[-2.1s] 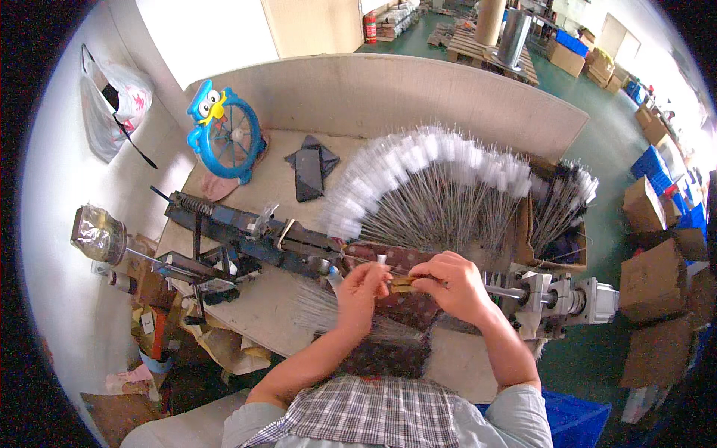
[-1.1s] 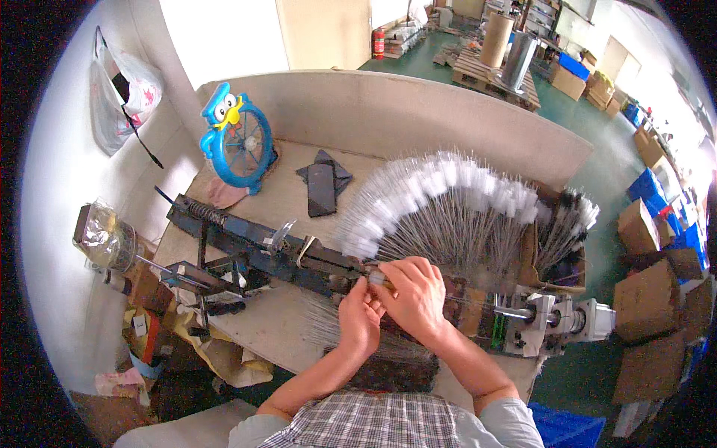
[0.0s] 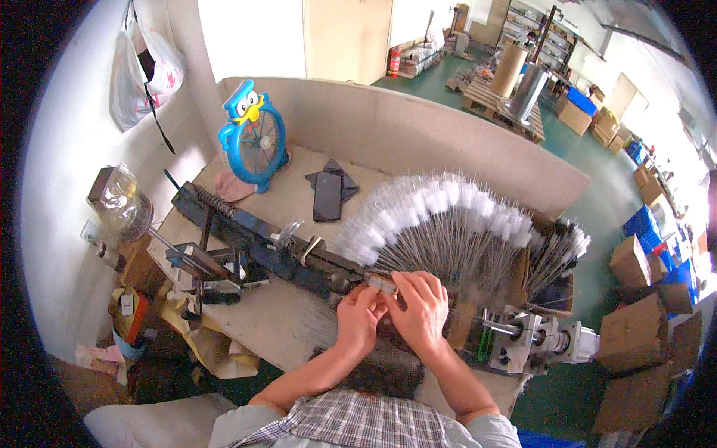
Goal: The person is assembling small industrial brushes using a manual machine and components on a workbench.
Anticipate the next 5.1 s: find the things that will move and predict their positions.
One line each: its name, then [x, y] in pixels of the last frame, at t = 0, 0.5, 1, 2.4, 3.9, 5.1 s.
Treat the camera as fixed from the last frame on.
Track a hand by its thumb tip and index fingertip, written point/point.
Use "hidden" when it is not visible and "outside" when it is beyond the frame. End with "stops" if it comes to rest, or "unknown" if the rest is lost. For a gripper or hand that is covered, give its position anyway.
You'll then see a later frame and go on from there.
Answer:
white-bristled wire brush: [380, 282] [378, 282] [380, 286] [392, 293] [389, 263] hidden
left hand: [372, 287]/[376, 284] [373, 287]/[375, 285] [377, 291]/[379, 284] [187, 300]/[198, 303] [437, 289]/[437, 287] [451, 297]/[457, 302]
right hand: [391, 295]/[398, 274] [390, 299]/[390, 283] [401, 301]/[404, 286] [417, 353]/[414, 349] [486, 300]/[485, 295] [478, 312]/[479, 307]

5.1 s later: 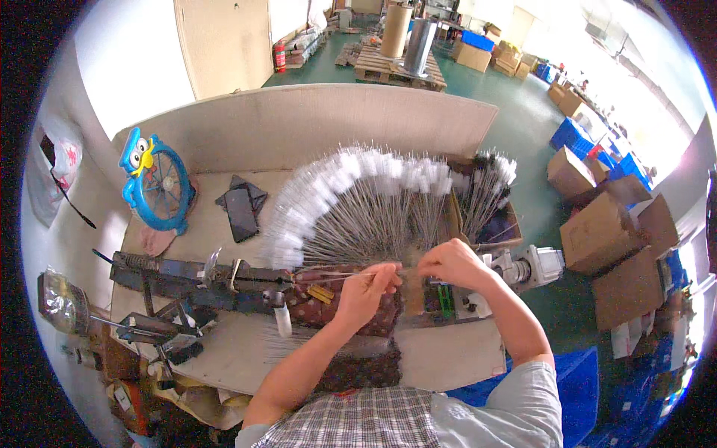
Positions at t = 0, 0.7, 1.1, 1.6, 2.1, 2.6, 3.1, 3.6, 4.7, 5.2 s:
white lever handle: [282, 319] [282, 319] [251, 309] [308, 315] [302, 313] stops
small yellow brass tool: [320, 295] [320, 295] [320, 295] [320, 295] [326, 301] [331, 306] [352, 275] [365, 290] hidden hidden
white-bristled wire brush: [336, 276] [306, 288] [310, 285] [315, 281] [315, 281] [315, 281] [315, 281] [347, 278] [306, 282] [311, 281]
left hand: [389, 267]/[398, 270] [323, 307]/[333, 307] [245, 299]/[277, 304] [312, 304]/[315, 304] [268, 315]/[263, 315] [203, 333]/[209, 334] [309, 310]/[317, 310] [346, 286]/[352, 283] [289, 289]/[305, 284] [313, 287]/[314, 286]
right hand: [424, 272]/[423, 265] [334, 291]/[333, 288] [303, 284]/[305, 279] [339, 291]/[331, 283] [332, 305]/[325, 289] [344, 307]/[335, 298] [366, 279]/[364, 268] [374, 292]/[370, 281] [314, 294]/[314, 275] [332, 290]/[326, 277]

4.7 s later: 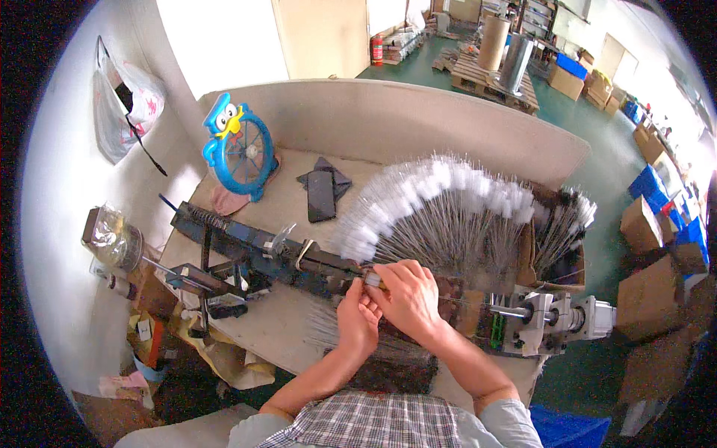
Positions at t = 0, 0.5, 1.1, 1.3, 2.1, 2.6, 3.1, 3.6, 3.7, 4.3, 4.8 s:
white lever handle: [359, 307] [359, 307] [359, 307] [359, 307] [359, 307] [359, 307] [359, 307] [359, 307] [359, 307] [359, 307] [320, 295]
white-bristled wire brush: [373, 279] [379, 280] [374, 282] [372, 282] [373, 282] [375, 282] [388, 287] stops
left hand: [353, 281]/[370, 280] [376, 285]/[377, 284] [364, 283]/[375, 280] [368, 282]/[376, 282] [377, 285]/[379, 279] [358, 279]/[375, 276] [341, 285]/[374, 279] [235, 321]/[242, 322] [211, 322]/[220, 325] [268, 320]/[274, 314] [305, 280]/[332, 297]
right hand: [376, 292]/[382, 273] [395, 293]/[393, 279] [385, 292]/[382, 275] [387, 293]/[383, 278] [393, 292]/[392, 277] [400, 293]/[403, 279] [409, 302]/[410, 289] [390, 349]/[390, 344] [380, 351]/[381, 346] [424, 347]/[423, 341] [433, 349]/[428, 338]

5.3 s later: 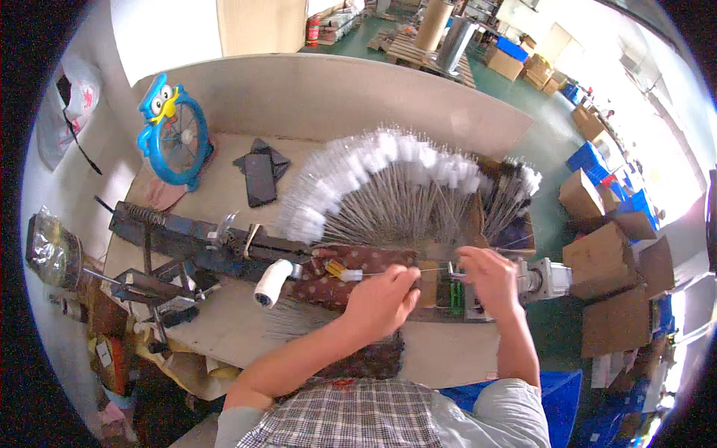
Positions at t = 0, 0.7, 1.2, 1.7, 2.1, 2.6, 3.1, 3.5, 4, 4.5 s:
white lever handle: [272, 282] [272, 282] [273, 284] [327, 293] [326, 296] [309, 285] [311, 293] [311, 293] [311, 293] hidden
small yellow brass tool: [335, 269] [335, 269] hidden hidden hidden hidden [342, 288] [355, 278] [378, 269] [322, 256]
thin metal wire stem: [431, 270] [338, 276] [417, 275] [418, 275] [429, 274] stops
small tuft of white bristles: hidden hidden hidden hidden hidden hidden [203, 293] [243, 295] [366, 264] [324, 262]
left hand: [420, 297]/[416, 291] [354, 294]/[354, 282] [256, 272]/[283, 276] [315, 276]/[325, 293] [325, 284]/[324, 288] [322, 295]/[307, 287] [200, 294]/[209, 298] [239, 302]/[245, 306] [363, 272]/[368, 273] [319, 265]/[329, 270]
right hand: [470, 267]/[463, 257] [370, 278]/[370, 273] [315, 265]/[321, 261] [320, 263]/[329, 260] [330, 267]/[332, 255] [339, 283]/[331, 271] [352, 293]/[349, 285] [367, 283]/[361, 272] [392, 274]/[389, 267] [338, 260]/[339, 254]

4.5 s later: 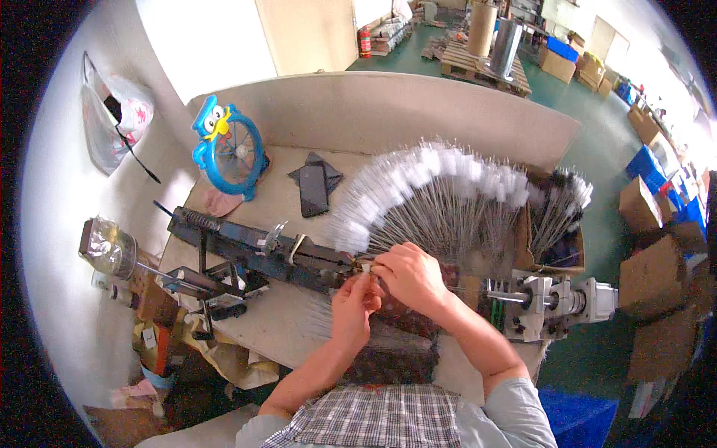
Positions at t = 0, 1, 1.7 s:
right hand: [378, 269]/[380, 263] [377, 282]/[371, 269] [384, 284]/[379, 267]

